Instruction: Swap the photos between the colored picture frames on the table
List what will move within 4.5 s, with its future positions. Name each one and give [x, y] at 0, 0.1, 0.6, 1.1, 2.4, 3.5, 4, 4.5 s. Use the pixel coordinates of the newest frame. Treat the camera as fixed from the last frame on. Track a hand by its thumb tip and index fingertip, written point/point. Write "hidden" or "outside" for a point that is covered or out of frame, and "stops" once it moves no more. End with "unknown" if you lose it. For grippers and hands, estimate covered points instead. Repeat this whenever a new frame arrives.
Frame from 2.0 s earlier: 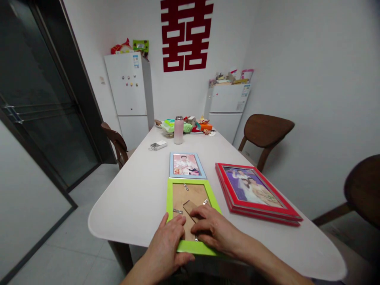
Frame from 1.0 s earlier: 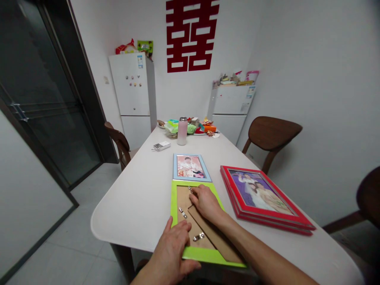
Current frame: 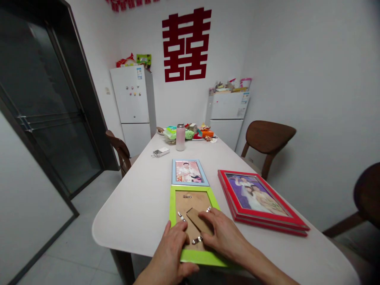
larger brown backing board with stand: [197, 219] [198, 218] [166, 212] [149, 215] [145, 215] stops
photo of woman in yellow dress with cream insert sheet: hidden hidden [193, 217] [193, 217] [169, 202] [164, 216] [178, 198] [175, 200]
left hand: [197, 273]/[192, 245] [193, 256]/[187, 229] [158, 210]/[157, 204] [140, 210]/[136, 201] [162, 214]/[154, 193] [158, 225]/[160, 215] [167, 216]/[170, 206] [167, 205]/[166, 195]
right hand: [206, 234]/[199, 217] [206, 230]/[199, 216] [211, 215]/[208, 204] [221, 218]/[218, 200] [216, 205]/[218, 187] [183, 209]/[179, 200] [196, 194]/[191, 182] [192, 196]/[187, 186]

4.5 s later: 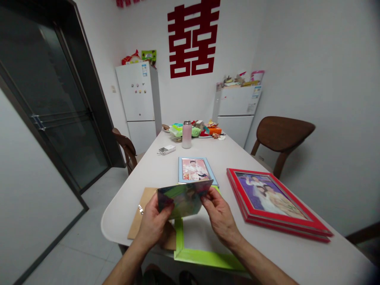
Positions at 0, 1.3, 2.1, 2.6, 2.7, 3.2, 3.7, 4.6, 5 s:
larger brown backing board with stand: [151, 212] [151, 212] [151, 212] [151, 212] [151, 212] [158, 213] [162, 205] [205, 217] [205, 218]
photo of woman in yellow dress with cream insert sheet: [183, 199] [229, 235] [206, 217] [205, 218] [205, 218] [206, 216] [206, 216] hidden hidden
left hand: [175, 203]/[174, 193] [206, 228]/[211, 216] [189, 240]/[188, 219] [198, 246]/[192, 226] [200, 246]/[192, 224] [147, 246]/[149, 220] [152, 238]/[153, 213] [204, 250]/[201, 229] [208, 259]/[200, 231]

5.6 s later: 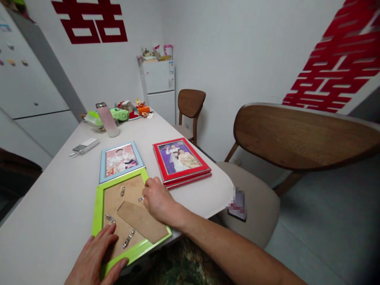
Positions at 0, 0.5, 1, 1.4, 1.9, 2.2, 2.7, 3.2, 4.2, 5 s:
lime green picture frame: [128, 215] [128, 215] [128, 215] [128, 215] [128, 215] [128, 215] [128, 215] [128, 215] [171, 151] [177, 158]
photo of woman in yellow dress with cream insert sheet: hidden hidden hidden hidden hidden hidden hidden hidden [170, 150] [176, 157]
left hand: [122, 260]/[118, 236] [122, 259]/[118, 235] [124, 260]/[120, 235] [123, 260]/[118, 241] [121, 267]/[116, 248] [121, 268]/[116, 251] [121, 267]/[111, 267] [139, 279]/[128, 252] [153, 175]/[142, 162] [129, 184]/[127, 177]
right hand: [145, 197]/[145, 199] [146, 198]/[145, 199] [126, 243]/[125, 240] [132, 253]/[125, 257] [106, 224]/[109, 227] [105, 225]/[109, 229] [117, 191]/[119, 193] [117, 184]/[120, 187] [183, 145]/[180, 142] [150, 185]/[142, 175]

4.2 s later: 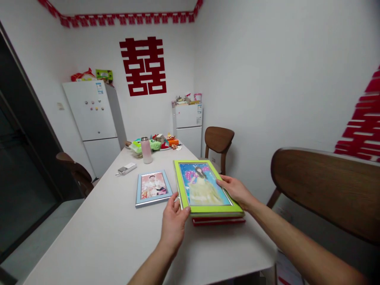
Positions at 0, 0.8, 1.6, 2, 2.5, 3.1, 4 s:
lime green picture frame: [203, 185] [207, 193] stops
photo of woman in yellow dress with cream insert sheet: [202, 184] [207, 193] stops
light blue picture frame: [153, 187] [154, 188] [153, 217] [137, 226] [146, 231] stops
smaller brown backing board with stand: hidden hidden hidden [136, 226] [146, 230] stops
pink photo of man in white with cream insert sheet: [153, 186] [153, 187] [151, 215] hidden hidden hidden hidden
left hand: [190, 204]/[180, 191] [162, 208]/[161, 201] [153, 258]/[150, 234] [114, 247]/[108, 230] [127, 276]/[122, 250] [141, 281]/[142, 264] [140, 279]/[140, 265]
right hand: [215, 182]/[211, 179] [185, 213]/[179, 202] [174, 224]/[173, 207] [146, 240]/[146, 221] [155, 247]/[150, 234] [145, 249]/[142, 248] [166, 218]/[162, 221]

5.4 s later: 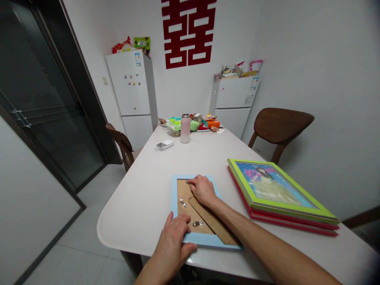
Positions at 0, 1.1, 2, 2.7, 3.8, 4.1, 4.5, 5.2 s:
light blue picture frame: [200, 207] [200, 207] [200, 207] [200, 207] [200, 207] [202, 209] [209, 210] [209, 213]
smaller brown backing board with stand: [199, 207] [199, 207] [199, 207] [198, 205] [173, 197] [145, 203] [142, 206] [140, 208]
pink photo of man in white with cream insert sheet: hidden hidden hidden hidden [203, 207] [203, 207] [206, 205] [173, 197]
left hand: [192, 245]/[194, 225] [193, 246]/[196, 230] [193, 246]/[192, 229] [186, 214]/[182, 198] [156, 203]/[152, 198] [133, 205]/[129, 202] [133, 208]/[131, 199] [161, 207]/[159, 192]
right hand: [191, 183]/[187, 182] [215, 201]/[211, 202] [205, 214]/[207, 210] [207, 211]/[207, 206] [217, 206]/[213, 197] [223, 204]/[220, 190] [226, 202]/[221, 186] [225, 201]/[225, 186]

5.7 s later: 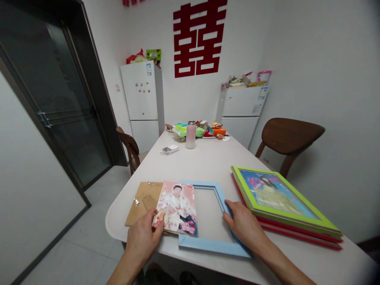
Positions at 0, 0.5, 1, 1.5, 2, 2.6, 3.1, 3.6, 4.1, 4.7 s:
smaller brown backing board with stand: [146, 203] [146, 203] [146, 203] [146, 203] [146, 203] [146, 204] [194, 206] [206, 207] stops
pink photo of man in white with cream insert sheet: [177, 207] [177, 206] [195, 203] [209, 210] [205, 210] [206, 210] [206, 210] hidden hidden hidden
left hand: [160, 220]/[158, 212] [174, 234]/[180, 209] [184, 205]/[182, 194] [197, 236]/[196, 214] [200, 235]/[199, 217] [140, 231]/[137, 214] [189, 232]/[186, 211] [197, 230]/[200, 221] [205, 248]/[204, 233] [205, 248]/[202, 231]
right hand: [227, 211]/[225, 200] [189, 207]/[185, 194] [212, 199]/[209, 187] [223, 199]/[219, 189] [216, 202]/[214, 189] [157, 222]/[155, 202] [216, 223]/[208, 210] [227, 232]/[219, 219] [219, 200]/[214, 200] [221, 204]/[217, 206]

